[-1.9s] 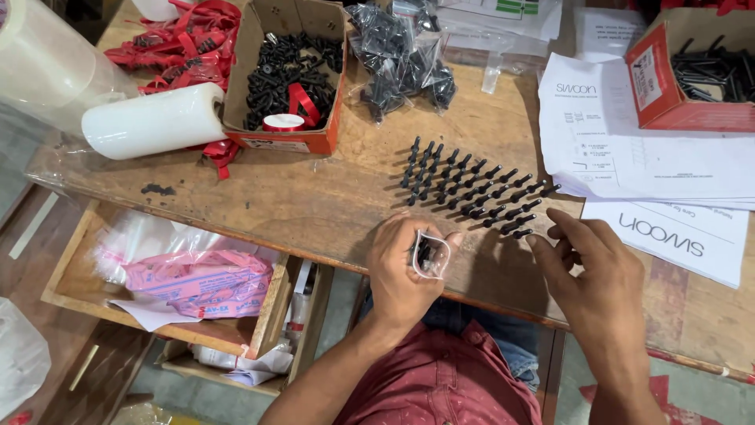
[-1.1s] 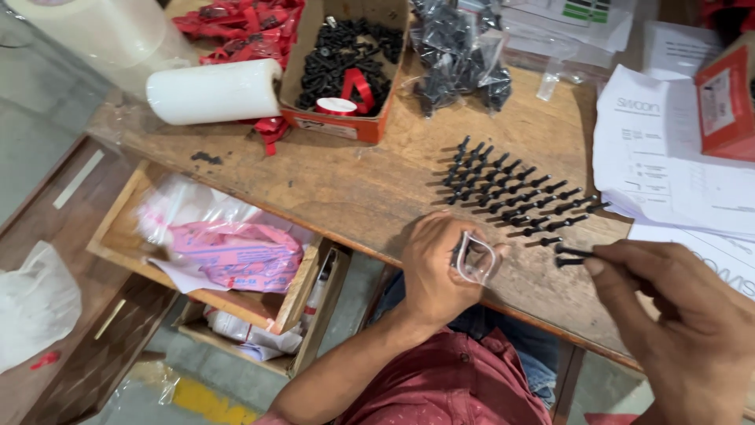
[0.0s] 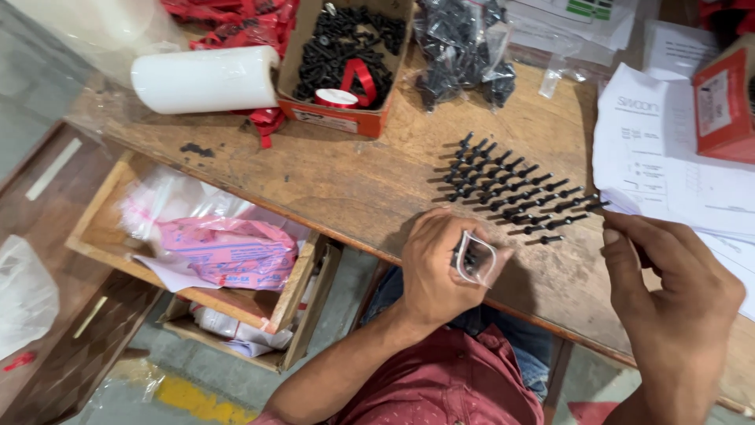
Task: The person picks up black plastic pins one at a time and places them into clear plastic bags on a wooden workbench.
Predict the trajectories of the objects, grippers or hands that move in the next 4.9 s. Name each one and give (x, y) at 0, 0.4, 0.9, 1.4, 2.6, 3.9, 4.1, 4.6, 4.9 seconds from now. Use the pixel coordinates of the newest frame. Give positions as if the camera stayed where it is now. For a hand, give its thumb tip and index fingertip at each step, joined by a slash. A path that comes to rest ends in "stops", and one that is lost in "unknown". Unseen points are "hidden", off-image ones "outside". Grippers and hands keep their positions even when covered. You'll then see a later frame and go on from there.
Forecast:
clear zip bag of black pins: (474, 259) (475, 258) (479, 258) (477, 259) (475, 258) (476, 254) (475, 254) (468, 261) (485, 277)
left hand: (511, 256)/(483, 238) (510, 251)/(482, 237) (509, 250)/(484, 236) (509, 252)/(482, 236) (505, 250)/(479, 238) (501, 247)/(479, 229) (500, 255)/(481, 231) (484, 278)/(483, 212) (462, 248)/(482, 248)
right hand: (601, 233)/(611, 210) (556, 237)/(575, 212) (561, 249)/(571, 230) (585, 228)/(598, 205) (578, 221)/(585, 190) (513, 251)/(511, 221) (505, 278)/(505, 253) (509, 271)/(501, 254) (526, 273)/(509, 260)

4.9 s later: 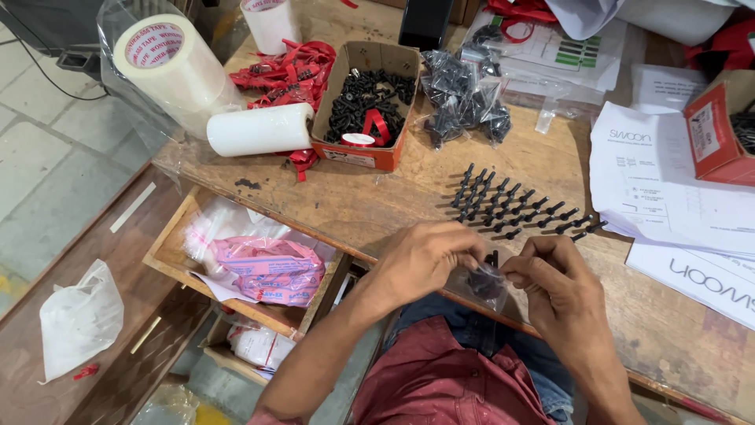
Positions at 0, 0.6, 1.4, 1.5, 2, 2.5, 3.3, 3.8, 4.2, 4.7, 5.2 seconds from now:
clear zip bag of black pins: (486, 281) (493, 260) (488, 259) (488, 257) (490, 260) (491, 260) (492, 266) stops
left hand: (465, 255)/(481, 253) (473, 249)/(480, 248) (494, 261)/(483, 229) (495, 258)/(481, 227) (495, 256)/(477, 229) (493, 255)/(476, 231) (496, 263)/(471, 235) (491, 261)/(463, 233) (490, 264)/(463, 233) (487, 260)/(455, 235) (481, 257)/(452, 232)
right hand: (525, 280)/(507, 266) (520, 270)/(518, 254) (507, 266)/(511, 250) (508, 264)/(511, 252) (507, 267)/(509, 255) (510, 267)/(512, 257) stops

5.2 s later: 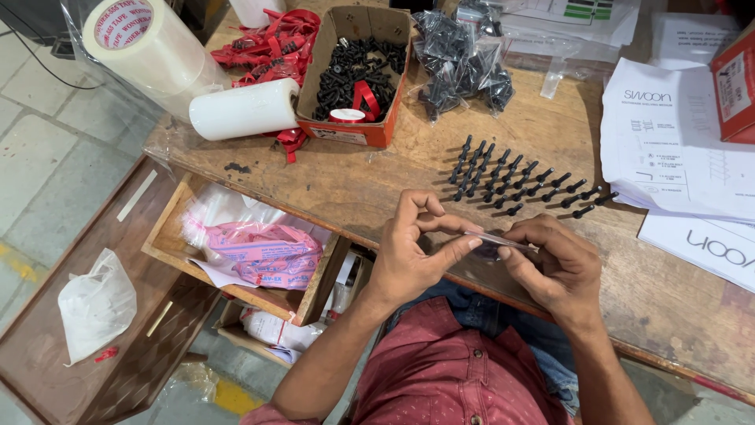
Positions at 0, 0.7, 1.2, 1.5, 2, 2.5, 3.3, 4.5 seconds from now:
clear zip bag of black pins: (490, 246) (487, 246) (491, 249) (494, 250) (481, 257) stops
left hand: (472, 237)/(440, 212) (473, 235)/(435, 218) (485, 245)/(439, 225) (487, 249)/(439, 226) (461, 253)/(409, 234) (475, 253)/(428, 236) (480, 260)/(470, 224) (468, 240)/(460, 238)
right hand: (504, 251)/(506, 238) (504, 248)/(506, 240) (496, 252)/(499, 244) (499, 253)/(503, 247) (514, 260)/(515, 255) (505, 256)/(507, 248) (497, 261)/(496, 250) (473, 274)/(480, 264)

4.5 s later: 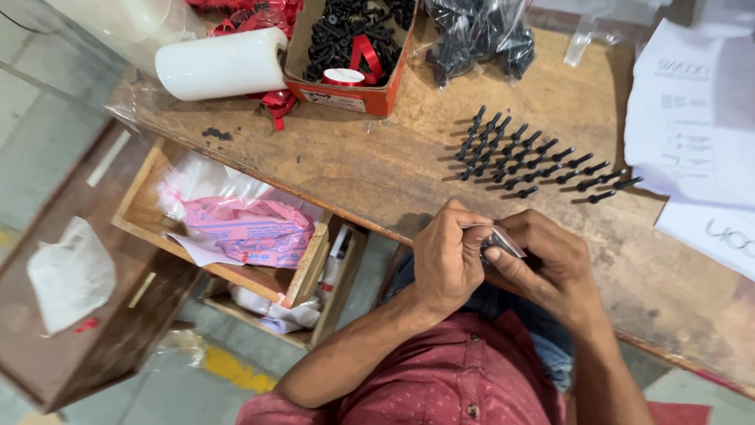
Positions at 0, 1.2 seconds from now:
left hand: (488, 222)/(476, 219) (454, 204)/(452, 186)
right hand: (487, 258)/(495, 247) (499, 8)/outside

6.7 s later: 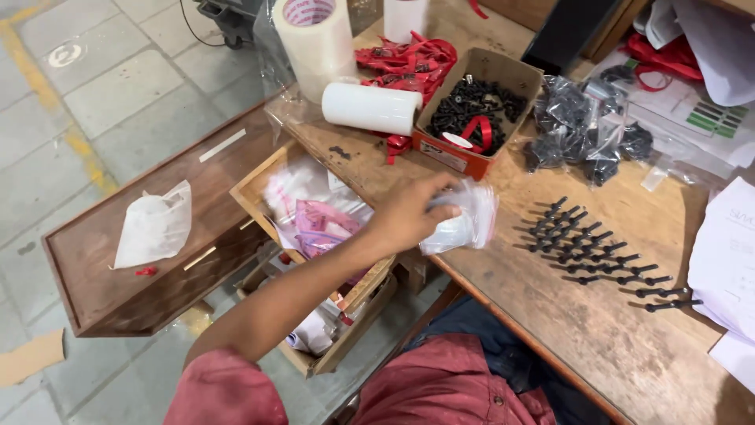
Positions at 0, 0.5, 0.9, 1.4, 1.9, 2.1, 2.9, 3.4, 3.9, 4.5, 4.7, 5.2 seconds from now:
pack of clear zip bags: (460, 217) (475, 219) (490, 224) stops
empty clear zip bag: hidden hidden hidden (518, 298) (534, 299) (562, 289) (553, 305) (540, 310) (559, 308) (546, 292) (528, 295) (545, 305)
left hand: (454, 207)/(452, 180) (461, 198)/(461, 174) (479, 177)/(476, 166) (485, 234)/(482, 228) (524, 281)/(509, 257) (557, 336)/(557, 310) (542, 325)/(544, 314) (534, 324)/(536, 309) (546, 329)/(540, 306) (532, 318)/(531, 306) (526, 314)/(520, 305) (526, 334)/(528, 321)

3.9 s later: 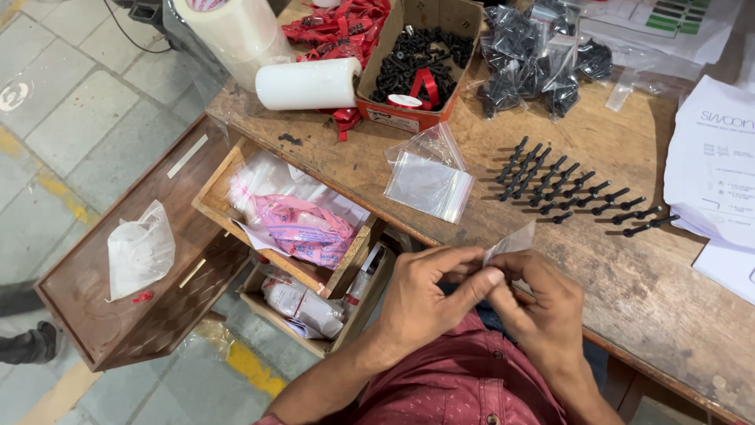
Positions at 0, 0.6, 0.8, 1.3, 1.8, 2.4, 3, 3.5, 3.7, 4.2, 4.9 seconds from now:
empty clear zip bag: (507, 247) (493, 233) (478, 240) (492, 247) (488, 271) (478, 263) (468, 256) (491, 256) (501, 256) (526, 255) (524, 259)
left hand: (491, 271)/(485, 249) (481, 263)/(479, 250) (476, 260)/(468, 252) (476, 280)/(473, 268) (478, 268)/(489, 245) (491, 274)/(496, 262) (496, 267)/(483, 220) (499, 279)/(517, 230) (500, 269)/(512, 236) (558, 265)/(547, 215) (553, 261)/(535, 240)
right hand: (492, 274)/(494, 264) (485, 277)/(493, 256) (497, 270)/(499, 258) (509, 256)/(522, 240) (495, 273)/(515, 255) (459, 355)/(483, 297) (476, 332)/(483, 283) (480, 343)/(492, 295) (473, 338)/(485, 290) (678, 249)/(697, 233) (677, 234)/(697, 214)

